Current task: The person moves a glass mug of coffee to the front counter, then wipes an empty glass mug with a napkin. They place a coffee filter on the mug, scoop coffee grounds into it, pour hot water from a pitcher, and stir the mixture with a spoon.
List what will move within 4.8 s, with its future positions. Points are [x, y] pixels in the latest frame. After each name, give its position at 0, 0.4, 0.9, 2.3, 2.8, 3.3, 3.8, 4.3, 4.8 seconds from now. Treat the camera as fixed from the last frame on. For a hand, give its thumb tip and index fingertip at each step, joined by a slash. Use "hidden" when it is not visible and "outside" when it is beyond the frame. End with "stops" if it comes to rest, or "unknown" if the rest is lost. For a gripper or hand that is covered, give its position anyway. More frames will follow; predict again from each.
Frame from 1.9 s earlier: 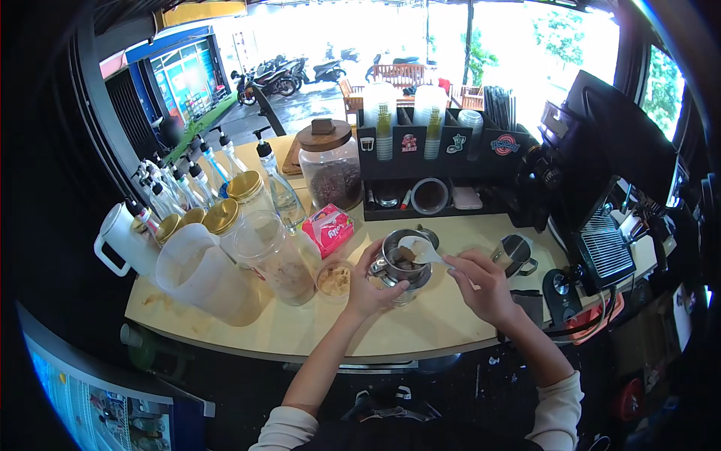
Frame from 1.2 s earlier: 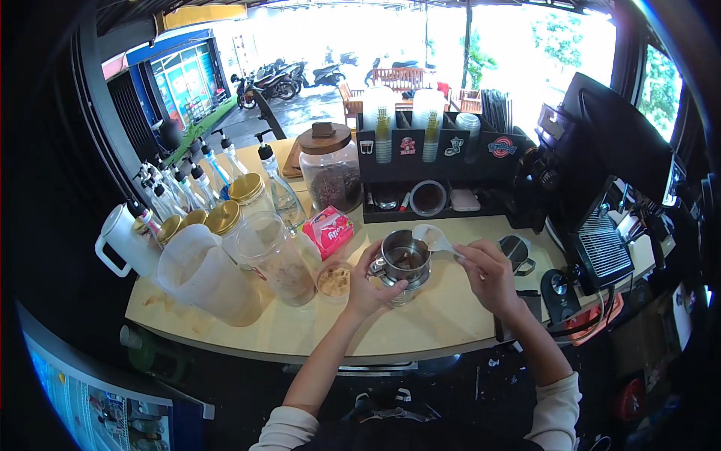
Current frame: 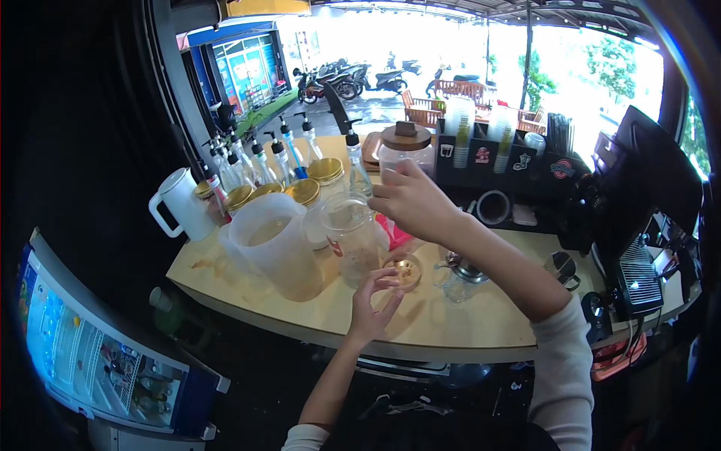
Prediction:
steel pitcher: [561, 268] [561, 268] [561, 268] [524, 238] [521, 239] [522, 238] [521, 237] [526, 238] [535, 236]
steel coffee drip filter: [466, 267] [466, 267] [481, 253] [483, 275] stops
clear glass mug: [457, 288] [457, 288] [469, 286] [470, 309] [468, 310] hidden hidden hidden hidden
left hand: [403, 294]/[394, 271] [410, 292]/[403, 273] [487, 286]/[468, 236] [482, 306]/[473, 259] stops
right hand: [388, 209]/[380, 205] [410, 227]/[395, 218] [573, 272]/[580, 263] [537, 223]/[548, 226] [528, 224]/[541, 224] [526, 224]/[540, 225] [523, 225]/[536, 223] [527, 226]/[539, 223] [534, 225]/[545, 222]

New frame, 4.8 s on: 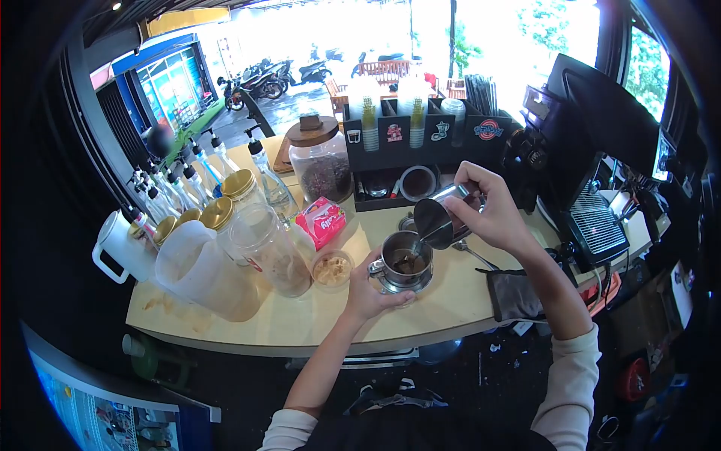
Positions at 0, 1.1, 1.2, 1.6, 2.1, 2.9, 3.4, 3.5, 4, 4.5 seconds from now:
steel pitcher: [439, 220] [445, 207] [452, 217] [450, 252] [447, 261] stops
metal spoon: [473, 253] [473, 253] [473, 253] hidden hidden [470, 241] [432, 238] [424, 248] [432, 243] [426, 243]
right hand: [449, 201]/[462, 195] [461, 187]/[473, 192] [471, 194]/[481, 200] [462, 235]/[470, 241] [460, 246]/[462, 246] [485, 252]/[485, 245] [458, 227]/[461, 221] [440, 239]/[442, 230] [438, 240]/[434, 240] [436, 242]/[433, 239]

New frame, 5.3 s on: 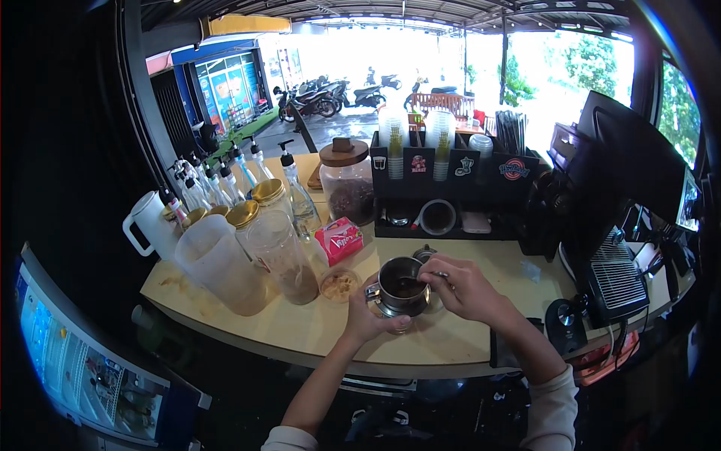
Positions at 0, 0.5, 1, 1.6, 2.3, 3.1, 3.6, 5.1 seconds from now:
left hand: [409, 319]/[393, 273] [409, 319]/[395, 273] [409, 319]/[393, 272] [409, 320]/[395, 272] [410, 320]/[394, 274] [410, 320]/[395, 274] [409, 320]/[395, 273] [410, 310]/[378, 265]
right hand: [425, 276]/[421, 274] [421, 279]/[421, 275] [409, 285]/[408, 279] [423, 279]/[422, 277] [424, 279]/[424, 274] [421, 285]/[420, 281] [424, 280]/[423, 276] [417, 282]/[416, 278]

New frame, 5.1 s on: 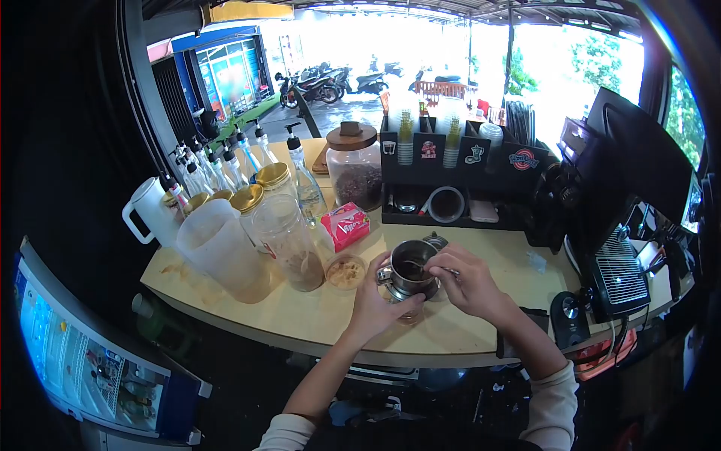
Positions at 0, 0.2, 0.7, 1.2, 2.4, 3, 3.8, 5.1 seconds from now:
metal spoon: [425, 267] [427, 260] [427, 250] [422, 258] [418, 256] [419, 254] [415, 254] [409, 256]
steel coffee drip filter: [412, 268] [411, 265] [411, 259] [407, 259] [402, 256] [402, 258] [397, 260] [396, 258]
clear glass mug: [409, 311] [399, 300] stops
left hand: [421, 298]/[388, 252] [417, 295]/[392, 246] [404, 289]/[371, 244] [425, 279]/[378, 240] [424, 279]/[386, 233] [418, 288]/[391, 235] [410, 288]/[390, 238] [412, 285]/[393, 241]
right hand: [431, 269]/[431, 266] [436, 257]/[433, 255] [434, 253]/[434, 248] [425, 264]/[423, 256] [426, 262]/[422, 255] [428, 259]/[424, 253] [422, 257]/[421, 251] [416, 264]/[417, 261]

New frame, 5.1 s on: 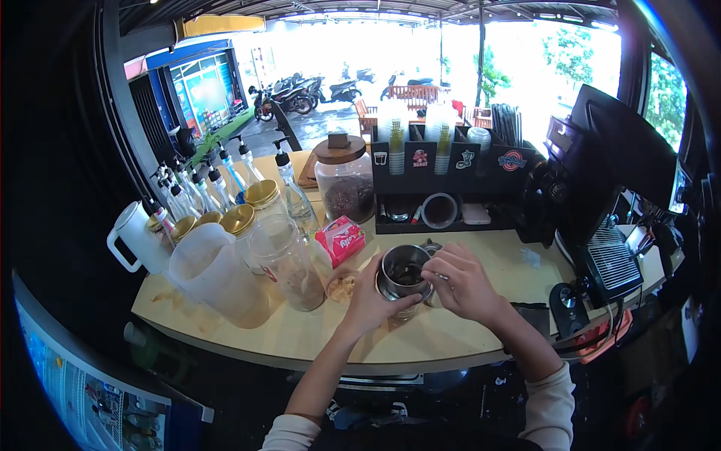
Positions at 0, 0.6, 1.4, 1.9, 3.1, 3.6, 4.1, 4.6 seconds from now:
metal spoon: [419, 269] [423, 267] [428, 272] [430, 273] [436, 275] [434, 272] [431, 265] [432, 271]
right hand: [427, 276]/[428, 273] [431, 273]/[430, 269] [437, 278]/[431, 268] [439, 284]/[435, 272] [448, 281]/[439, 277] [447, 272]/[437, 270] [449, 266]/[439, 269] [446, 266]/[437, 267]

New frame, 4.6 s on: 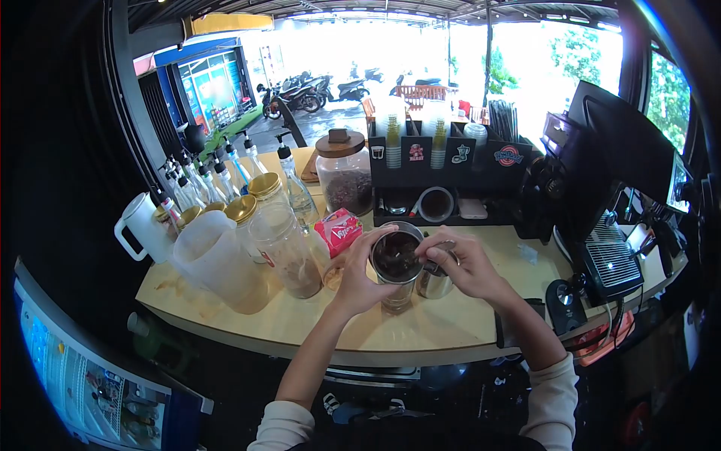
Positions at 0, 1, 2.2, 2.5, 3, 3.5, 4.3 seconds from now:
right hand: [430, 249]/[422, 252] [423, 264]/[418, 258] [427, 244]/[421, 245] [423, 242]/[420, 242] [425, 235]/[421, 240] [423, 268]/[417, 254] [426, 274]/[419, 257]

